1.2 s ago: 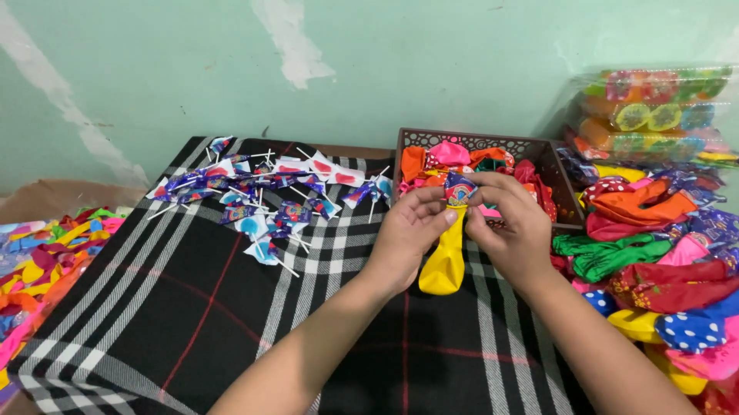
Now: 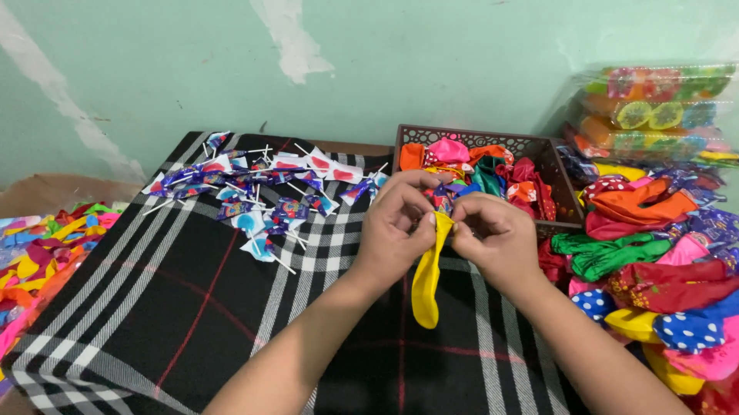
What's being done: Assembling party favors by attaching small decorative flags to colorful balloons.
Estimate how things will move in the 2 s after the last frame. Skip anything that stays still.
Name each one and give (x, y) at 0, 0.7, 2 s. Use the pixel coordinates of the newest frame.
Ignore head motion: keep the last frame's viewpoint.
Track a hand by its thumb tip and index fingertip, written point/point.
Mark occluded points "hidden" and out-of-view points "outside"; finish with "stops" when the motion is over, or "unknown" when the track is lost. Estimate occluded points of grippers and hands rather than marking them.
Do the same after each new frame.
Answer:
yellow balloon with small purple flag: (431, 263) (445, 244) (465, 217)
left hand: (438, 214)/(433, 212) (447, 209)/(443, 195) (458, 230)/(458, 250)
right hand: (452, 224)/(454, 223) (460, 211)/(460, 211) (468, 199)/(468, 194)

